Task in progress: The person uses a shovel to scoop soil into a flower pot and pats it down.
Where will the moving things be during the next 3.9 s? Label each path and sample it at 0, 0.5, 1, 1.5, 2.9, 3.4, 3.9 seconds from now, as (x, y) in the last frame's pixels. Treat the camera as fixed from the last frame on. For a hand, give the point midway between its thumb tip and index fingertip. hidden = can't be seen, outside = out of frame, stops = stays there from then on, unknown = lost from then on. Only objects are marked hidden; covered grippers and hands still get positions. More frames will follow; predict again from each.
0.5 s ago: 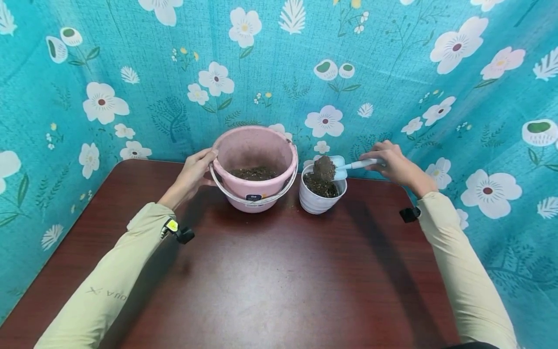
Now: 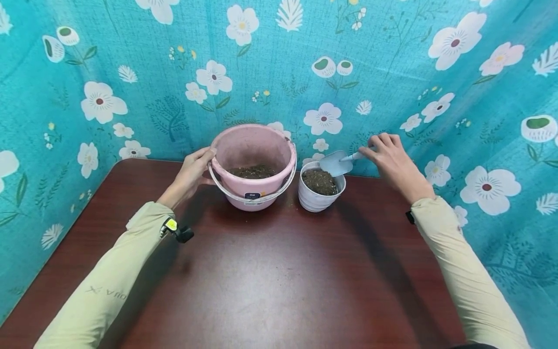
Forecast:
light blue plastic shovel: (344, 161) (337, 178) (343, 180) (333, 175) (338, 176) (312, 134) (269, 150)
right hand: (372, 154) (363, 175) (368, 176) (358, 174) (364, 171) (340, 136) (293, 144)

